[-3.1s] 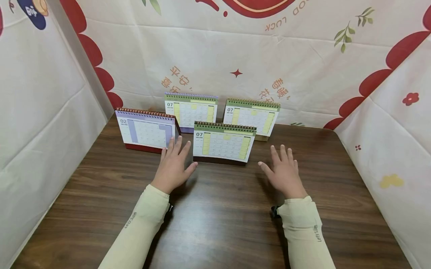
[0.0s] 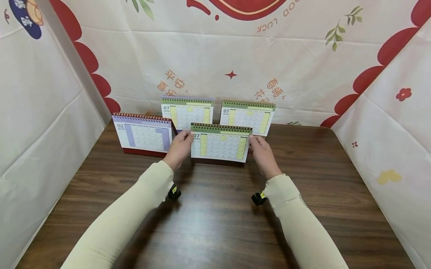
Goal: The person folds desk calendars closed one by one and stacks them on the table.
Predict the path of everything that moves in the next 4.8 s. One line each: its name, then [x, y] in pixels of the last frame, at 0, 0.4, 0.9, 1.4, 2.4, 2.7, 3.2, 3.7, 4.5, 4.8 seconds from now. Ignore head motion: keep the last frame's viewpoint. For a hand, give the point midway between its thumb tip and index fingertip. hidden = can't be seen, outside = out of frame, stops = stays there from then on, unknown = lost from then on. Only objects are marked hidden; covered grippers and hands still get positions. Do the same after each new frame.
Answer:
left hand: [202, 134] [202, 136] [203, 135] [203, 131] [206, 124] [207, 124] [208, 122] [209, 121] stops
right hand: [255, 136] [256, 136] [256, 136] [256, 138] [254, 147] [253, 149] [251, 151] [250, 153] [247, 155] [247, 155]

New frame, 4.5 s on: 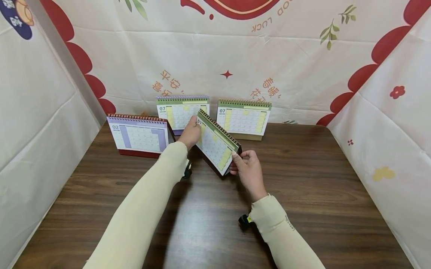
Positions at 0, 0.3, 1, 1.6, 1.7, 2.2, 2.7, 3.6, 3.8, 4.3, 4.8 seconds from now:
right hand: [244, 155] [243, 155] [244, 153] [250, 158] [252, 157] [251, 155] [239, 143] [236, 141] stops

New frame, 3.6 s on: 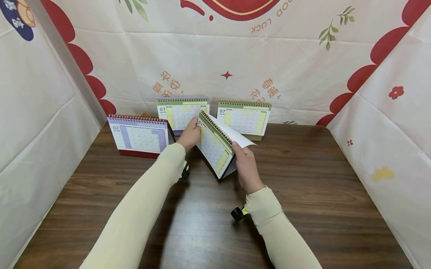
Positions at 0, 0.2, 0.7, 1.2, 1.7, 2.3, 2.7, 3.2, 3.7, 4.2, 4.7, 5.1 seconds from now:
left hand: [207, 120] [208, 120] [207, 119] [208, 120] [207, 120] [208, 120] [208, 121] [206, 117] [189, 83] [211, 90] [209, 117] [210, 117]

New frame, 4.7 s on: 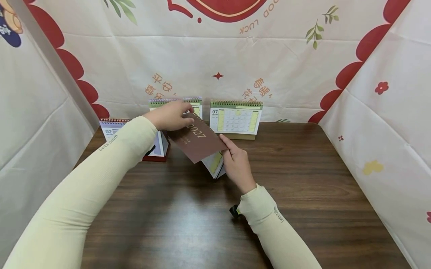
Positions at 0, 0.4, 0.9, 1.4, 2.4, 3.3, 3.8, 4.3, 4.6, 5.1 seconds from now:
right hand: [229, 139] [230, 140] [230, 140] [230, 141] [230, 143] [227, 141] [226, 144] [226, 146] [228, 152] [236, 151]

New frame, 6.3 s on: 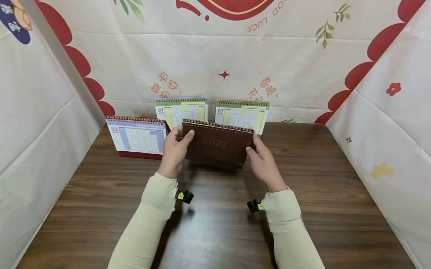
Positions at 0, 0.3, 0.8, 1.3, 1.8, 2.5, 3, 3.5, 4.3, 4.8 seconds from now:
brown spiral desk calendar: [217, 143] [216, 145] [218, 147] [221, 147] [218, 148] [221, 144] [222, 142] [222, 143] [220, 165] [218, 173]
left hand: [199, 130] [197, 134] [198, 135] [196, 135] [195, 134] [196, 132] [203, 140] [203, 141] [201, 167] [200, 167]
right hand: [256, 136] [254, 137] [257, 143] [260, 144] [259, 141] [253, 144] [254, 144] [255, 149] [254, 166] [251, 169]

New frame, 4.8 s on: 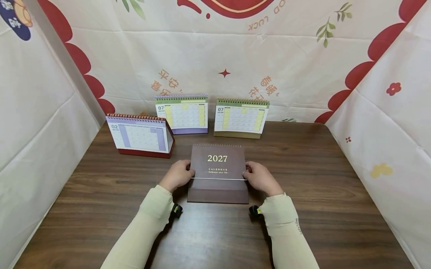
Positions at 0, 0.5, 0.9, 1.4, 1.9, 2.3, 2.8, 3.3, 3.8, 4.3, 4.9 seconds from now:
brown spiral desk calendar: [218, 172] [218, 173] [218, 174] [219, 174] [218, 175] [219, 175] [219, 175] [219, 175] [219, 171] [246, 169] [290, 176]
left hand: [200, 165] [201, 163] [213, 161] [220, 167] unknown
right hand: [250, 168] [251, 165] [242, 160] [238, 162] [237, 163] unknown

